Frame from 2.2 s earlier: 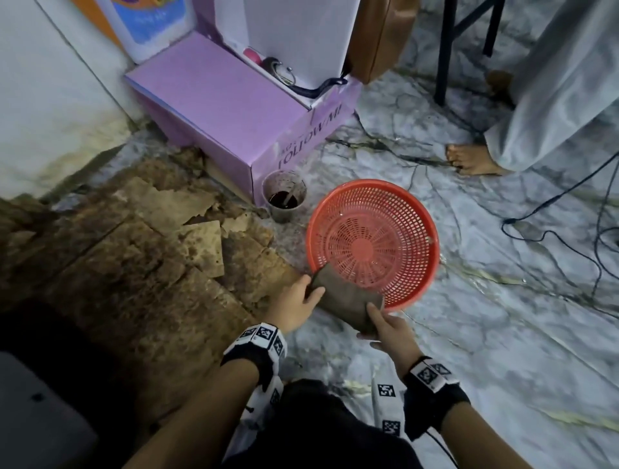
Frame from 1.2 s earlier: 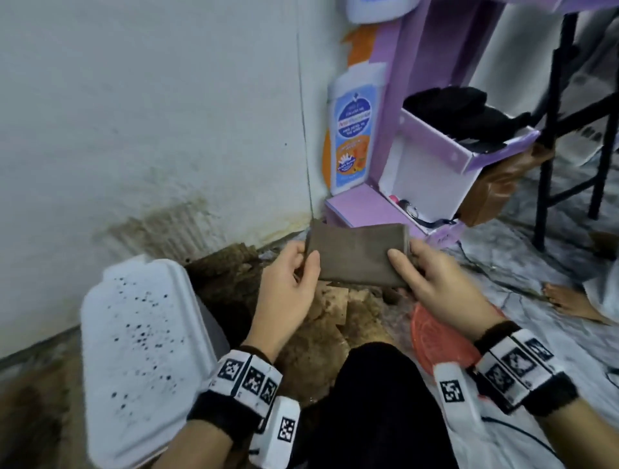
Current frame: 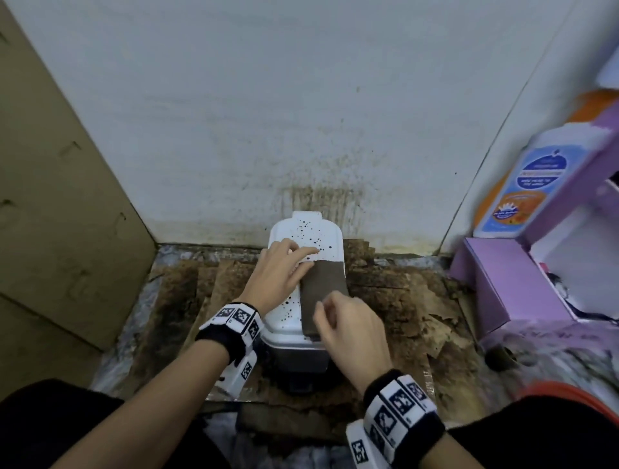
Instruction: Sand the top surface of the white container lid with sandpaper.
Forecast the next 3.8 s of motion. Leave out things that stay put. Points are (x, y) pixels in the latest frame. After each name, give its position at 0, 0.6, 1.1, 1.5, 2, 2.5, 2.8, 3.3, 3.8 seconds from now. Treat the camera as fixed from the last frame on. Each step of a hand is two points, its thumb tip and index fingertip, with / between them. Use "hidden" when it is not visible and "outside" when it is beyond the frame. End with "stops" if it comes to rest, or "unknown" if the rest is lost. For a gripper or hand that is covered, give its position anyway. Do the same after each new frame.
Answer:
folded brown sandpaper: (323, 294) (319, 286) (323, 308) (320, 300) (319, 300) (324, 304) (321, 303) (322, 295) (322, 244)
left hand: (310, 261)/(315, 251) (300, 337)/(258, 277) (302, 349)/(258, 278) (302, 349)/(260, 277) (303, 347)/(260, 277) stops
right hand: (318, 304)/(325, 319) (312, 290)/(319, 263) (313, 318)/(321, 288) (310, 309)/(317, 273) (306, 333)/(314, 282) (319, 335)/(320, 284) (305, 332)/(315, 284) (306, 305)/(319, 272) (311, 254)/(317, 228)

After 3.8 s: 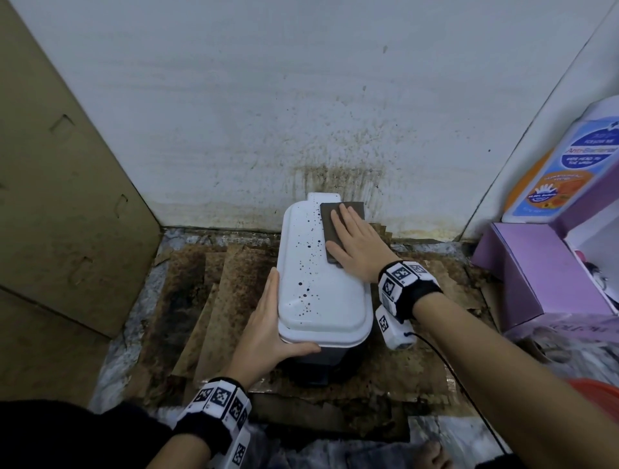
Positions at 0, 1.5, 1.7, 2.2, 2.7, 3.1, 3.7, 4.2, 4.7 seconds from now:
folded brown sandpaper: (342, 231) (336, 213) (351, 238) (347, 245) (344, 221) (349, 285) (351, 300) (356, 285) (356, 299)
right hand: (330, 242)/(336, 213) (331, 213)/(337, 197) (340, 250)/(344, 221) (328, 255)/(336, 225) (329, 231)/(335, 204) (333, 297)/(339, 260) (334, 317)/(340, 283) (360, 296)/(362, 264) (341, 316)/(345, 280)

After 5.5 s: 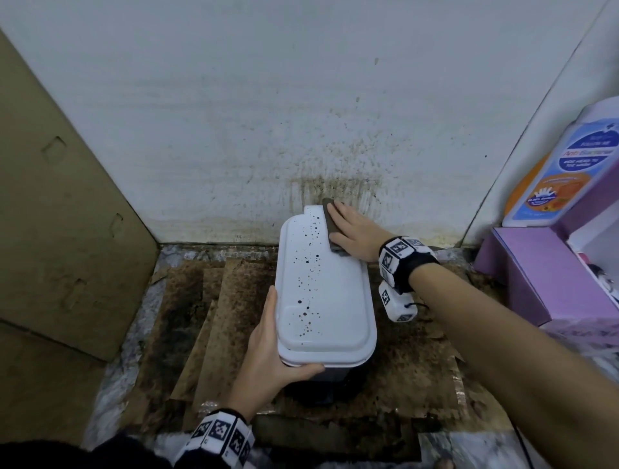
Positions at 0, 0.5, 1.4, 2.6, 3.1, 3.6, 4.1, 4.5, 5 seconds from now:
folded brown sandpaper: (335, 226) (351, 296) (348, 301) (301, 311) (301, 317) (303, 280) (301, 239) (301, 290) (302, 316)
left hand: (324, 363)/(272, 286) (325, 367)/(270, 288) (324, 372)/(272, 288) (333, 310)/(326, 276) (320, 323)/(311, 286) (315, 281)/(316, 272) (311, 240)/(309, 233) (319, 291)/(309, 255) (315, 322)/(312, 289)
right hand: (331, 234)/(331, 206) (336, 308)/(339, 270) (329, 318)/(332, 279) (346, 302)/(352, 272) stops

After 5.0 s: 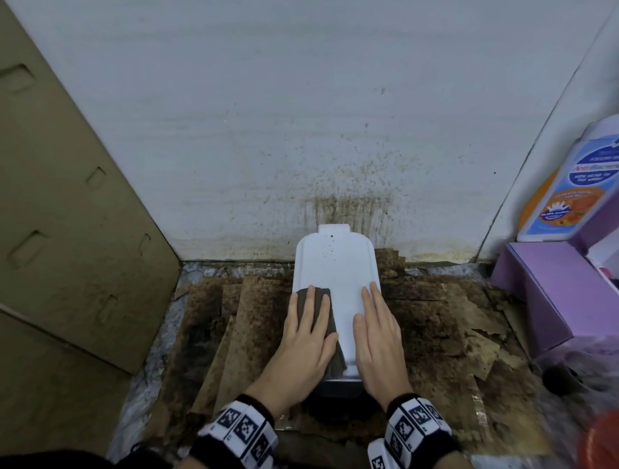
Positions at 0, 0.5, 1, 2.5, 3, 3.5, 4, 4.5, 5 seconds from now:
folded brown sandpaper: (317, 329) (317, 262) (323, 243) (323, 244) (315, 289) (315, 336) (315, 341) (315, 338) (351, 336)
left hand: (330, 335)/(327, 303) (326, 263)/(326, 256) (328, 246)/(329, 236) (335, 243)/(328, 220) (328, 298)/(325, 278) (337, 349)/(322, 308) (333, 366)/(323, 309) (332, 363)/(333, 307) (372, 363)/(372, 308)
right hand: (361, 318)/(365, 288) (359, 316)/(363, 286) (358, 315)/(362, 283) (357, 315)/(362, 283) (361, 318)/(362, 289) (363, 320)/(363, 290) (364, 318)/(365, 287) (379, 310)/(368, 285) (388, 305)/(371, 284)

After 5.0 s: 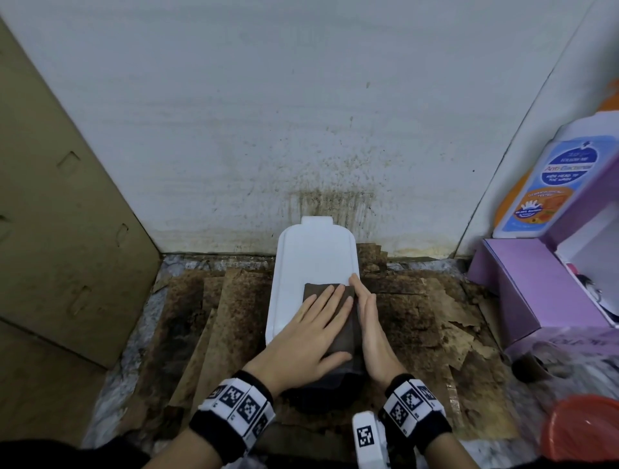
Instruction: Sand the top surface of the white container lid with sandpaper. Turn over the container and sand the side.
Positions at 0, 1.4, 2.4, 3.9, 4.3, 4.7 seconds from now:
folded brown sandpaper: (331, 325) (320, 236) (322, 303) (341, 321) (356, 310) (352, 314)
left hand: (350, 352)/(351, 298) (331, 241)/(330, 214) (314, 286)/(310, 254) (288, 300)/(286, 268) stops
right hand: (367, 293)/(352, 275) (347, 302)/(354, 275) (351, 282)/(351, 265) (334, 320)/(333, 289) (359, 303)/(361, 279) (342, 304)/(364, 278)

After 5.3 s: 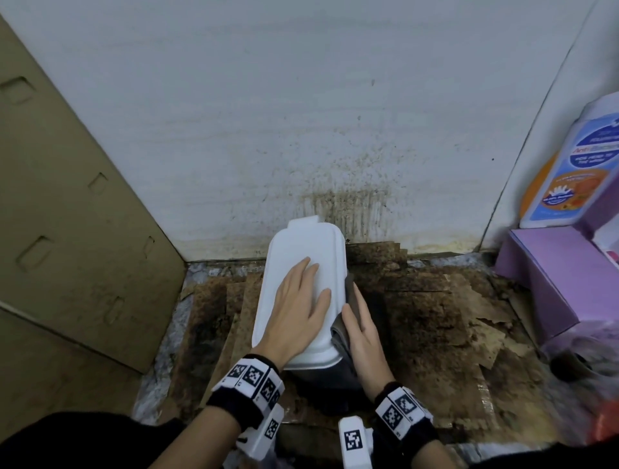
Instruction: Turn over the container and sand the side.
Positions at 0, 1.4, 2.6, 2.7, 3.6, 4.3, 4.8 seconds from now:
folded brown sandpaper: (346, 317) (324, 332) (305, 326) (303, 324) (310, 332) (332, 341) (294, 295)
white lidded container: (308, 305) (283, 306) (280, 302) stops
left hand: (325, 288)/(318, 262) (275, 291)/(261, 262) (269, 289)/(258, 262) (268, 290)/(257, 262) (265, 292)/(254, 263) (264, 293)/(254, 264) (269, 297)/(257, 264)
right hand: (345, 304)/(350, 280) (323, 329)/(328, 309) (303, 330)/(307, 305) (301, 327)/(305, 304) (310, 330)/(315, 308) (334, 338)/(336, 319) (294, 289)/(295, 270)

